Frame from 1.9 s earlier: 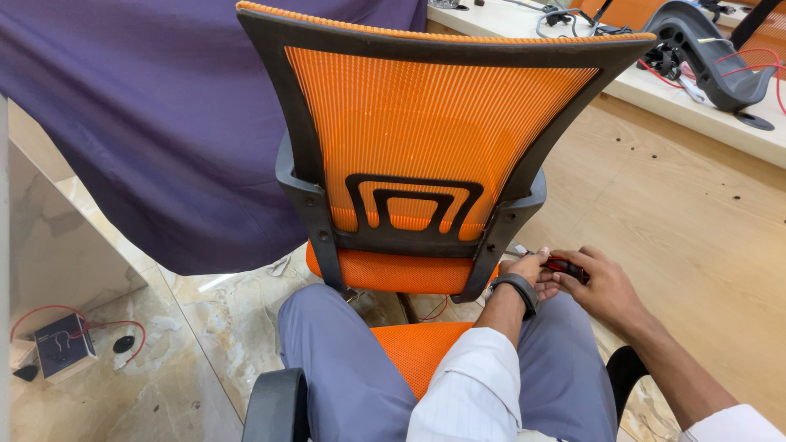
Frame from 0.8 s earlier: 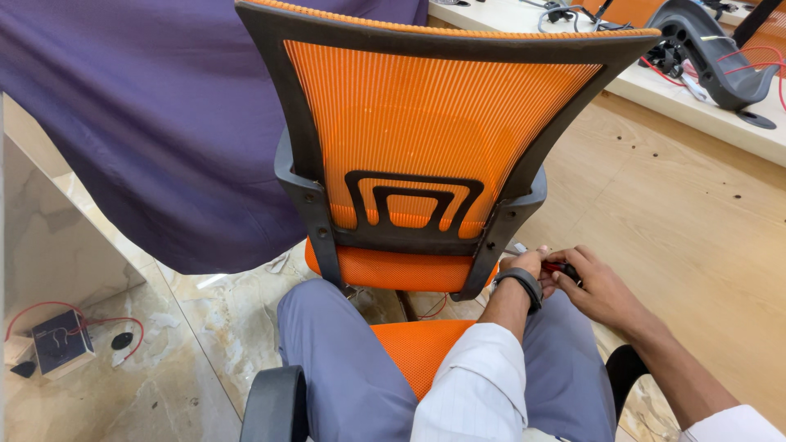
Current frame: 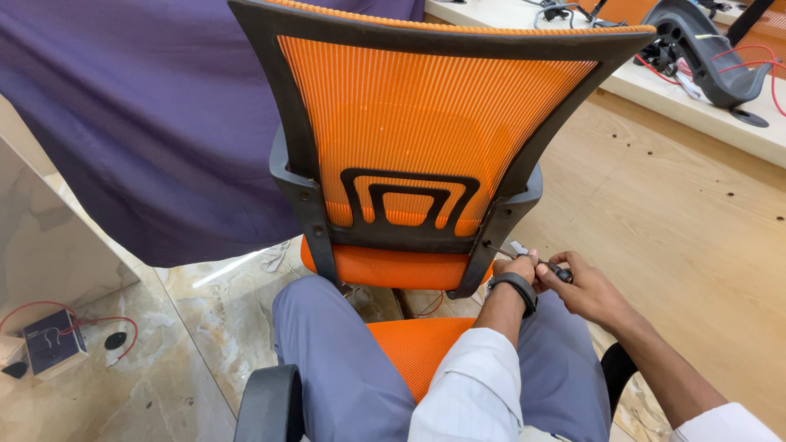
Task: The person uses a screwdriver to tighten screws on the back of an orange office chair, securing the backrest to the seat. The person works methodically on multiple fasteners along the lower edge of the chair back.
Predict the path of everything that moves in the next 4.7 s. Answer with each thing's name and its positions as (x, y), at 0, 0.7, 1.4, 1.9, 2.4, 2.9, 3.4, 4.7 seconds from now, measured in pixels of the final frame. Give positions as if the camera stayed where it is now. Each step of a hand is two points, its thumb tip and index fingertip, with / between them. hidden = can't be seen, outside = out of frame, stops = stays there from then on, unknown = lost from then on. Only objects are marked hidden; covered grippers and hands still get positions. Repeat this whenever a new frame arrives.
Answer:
red and black screwdriver: (542, 265) (539, 266) (540, 263) (540, 259) (556, 250) (566, 236) (566, 243) (563, 249)
left hand: (535, 248)/(535, 259) (529, 262)/(531, 261) (540, 246)/(538, 263) (532, 252)/(534, 259) (555, 250)/(550, 246) (566, 247)/(570, 224) (570, 259)/(563, 230) (559, 257)/(564, 239)
right hand: (541, 269)/(553, 262) (541, 274)/(551, 269) (549, 276)/(551, 252) (557, 255)/(558, 255) (561, 254)/(569, 242) (576, 245)/(576, 223) (567, 242)/(566, 233) (560, 256)/(564, 232)

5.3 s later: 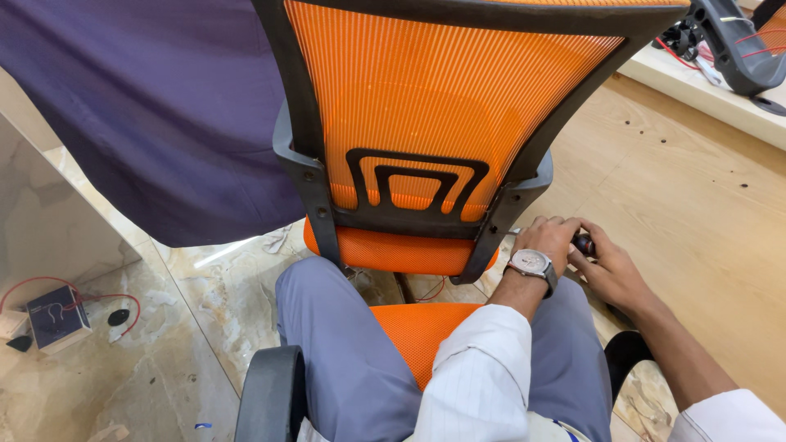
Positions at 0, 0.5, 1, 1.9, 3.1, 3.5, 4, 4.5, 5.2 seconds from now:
red and black screwdriver: (575, 243) (569, 248) (566, 258) (566, 263) (564, 251) (559, 252) (561, 257) (559, 256) (551, 254)
left hand: (571, 249)/(578, 226) (567, 258)/(566, 248) (568, 269)/(579, 252) (566, 279)/(576, 258) (567, 266)/(569, 238) (559, 266)/(563, 248) (557, 264)/(563, 252) (557, 252)/(559, 244) (546, 255)/(545, 233)
right hand: (570, 248)/(574, 220) (569, 255)/(566, 230) (564, 277)/(566, 238) (564, 278)/(567, 232) (571, 251)/(565, 238) (560, 263)/(566, 230) (565, 257)/(567, 236) (565, 256)/(566, 244) (559, 251)/(553, 243)

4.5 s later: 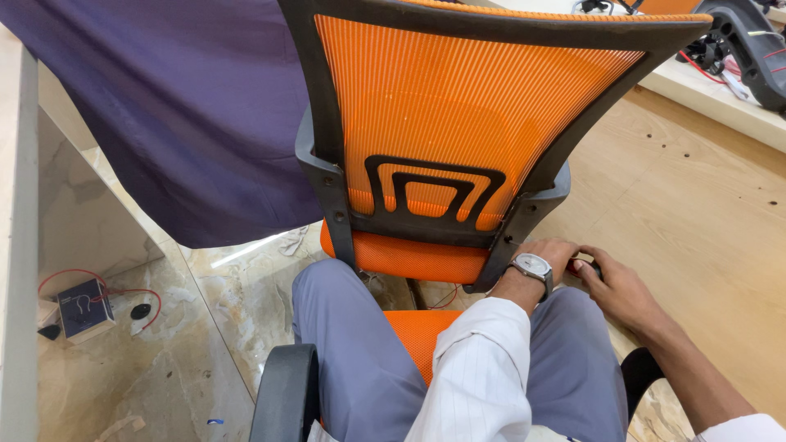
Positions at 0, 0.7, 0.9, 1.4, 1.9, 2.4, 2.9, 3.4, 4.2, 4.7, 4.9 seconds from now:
left hand: (571, 258)/(574, 251) (560, 261)/(559, 239) (562, 264)/(566, 251) (564, 276)/(559, 255) (569, 280)/(567, 264) (570, 280)/(568, 264) (560, 246)/(557, 252) (556, 248)/(554, 256) (559, 244)/(566, 257) (557, 251)/(558, 256) (559, 257)/(546, 260)
right hand: (579, 263)/(580, 251) (574, 257)/(567, 249) (574, 269)/(573, 251) (558, 273)/(568, 255) (560, 285)/(573, 242) (573, 280)/(578, 246) (571, 267)/(575, 236) (579, 260)/(570, 250) (584, 250)/(571, 250) (584, 246)/(592, 239) (574, 259)/(591, 246)

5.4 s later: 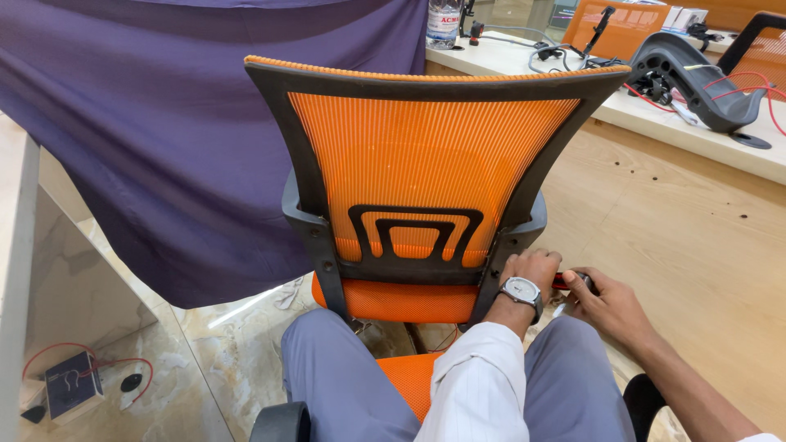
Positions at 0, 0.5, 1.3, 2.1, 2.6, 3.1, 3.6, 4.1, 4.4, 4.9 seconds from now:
red and black screwdriver: (559, 280) (553, 283) (547, 284) (537, 273) (536, 259) (536, 261) (535, 261) (533, 264) (542, 257) (542, 263)
left hand: (549, 281)/(553, 265) (556, 297)/(545, 274) (550, 293)/(543, 277) (542, 290)/(535, 268) (544, 276)/(528, 258) (540, 270)/(535, 261) (532, 272)/(533, 260) (536, 275)/(527, 262) (541, 272)/(542, 252) (541, 277)/(541, 263)
right hand: (570, 275)/(569, 278) (559, 289)/(568, 274) (552, 290)/(562, 277) (551, 277)/(551, 266) (549, 257)/(553, 230) (548, 262)/(554, 235) (542, 264)/(553, 241) stops

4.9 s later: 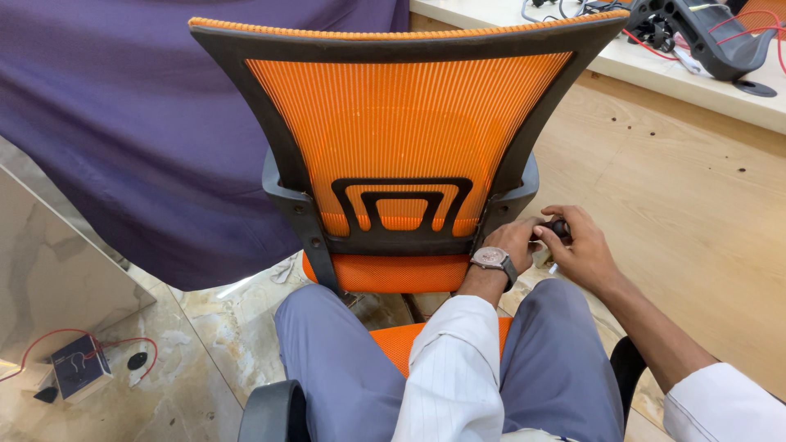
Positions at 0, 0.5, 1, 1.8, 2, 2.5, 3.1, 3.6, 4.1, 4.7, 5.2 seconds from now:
red and black screwdriver: (538, 231) (531, 233) (542, 235) (533, 231) (530, 229) (527, 229) (509, 207) (437, 220) (455, 209) (532, 211) (524, 212)
left hand: (537, 245)/(537, 230) (531, 245)/(526, 225) (537, 243)/(541, 229) (525, 242)/(532, 227) (522, 237)/(529, 220) (523, 240)/(532, 222) (393, 239)/(352, 210) (402, 256)/(352, 225) (397, 256)/(354, 221) (400, 249)/(355, 227) (442, 255)/(395, 224)
right hand: (539, 230)/(547, 207) (535, 237)/(544, 214) (554, 233)/(571, 215) (540, 230)/(562, 210) (536, 227)/(556, 207) (531, 226)/(547, 210) (504, 200)/(525, 180) (434, 232)/(437, 208) (445, 219)/(451, 198) (501, 202)/(532, 191) (491, 210)/(530, 184)

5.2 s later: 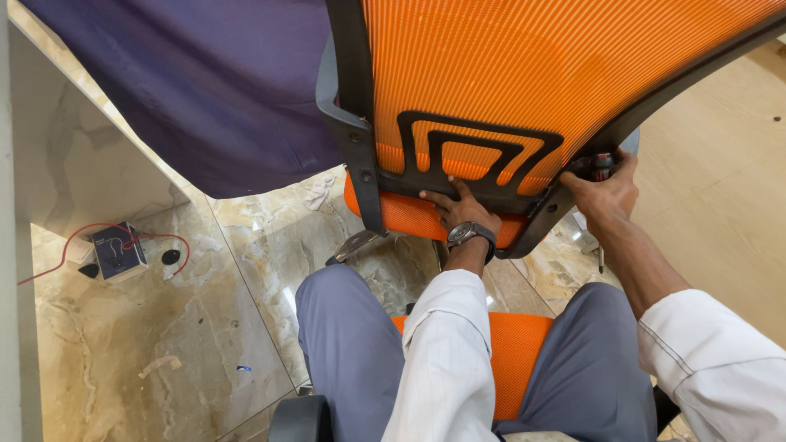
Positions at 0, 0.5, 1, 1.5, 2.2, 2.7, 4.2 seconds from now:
red and black screwdriver: (602, 184) (616, 177) (612, 193) (625, 189) (646, 207) (645, 217) (627, 194)
orange mesh-back office chair: (469, 155) (469, 147) (471, 150) (468, 157) (459, 153) (468, 149) (499, 145)
left hand: (493, 216)/(447, 172) (480, 218)/(449, 171) (490, 226)/(448, 171) (493, 236)/(446, 176) (470, 233)/(438, 170) (476, 228)/(444, 169) (492, 200)/(455, 164)
right hand: (562, 176)/(617, 152) (571, 166)/(626, 148) (609, 150)/(615, 157) (608, 152)/(614, 153) (600, 175)/(609, 178) (606, 181)/(615, 181) (588, 172)/(653, 157)

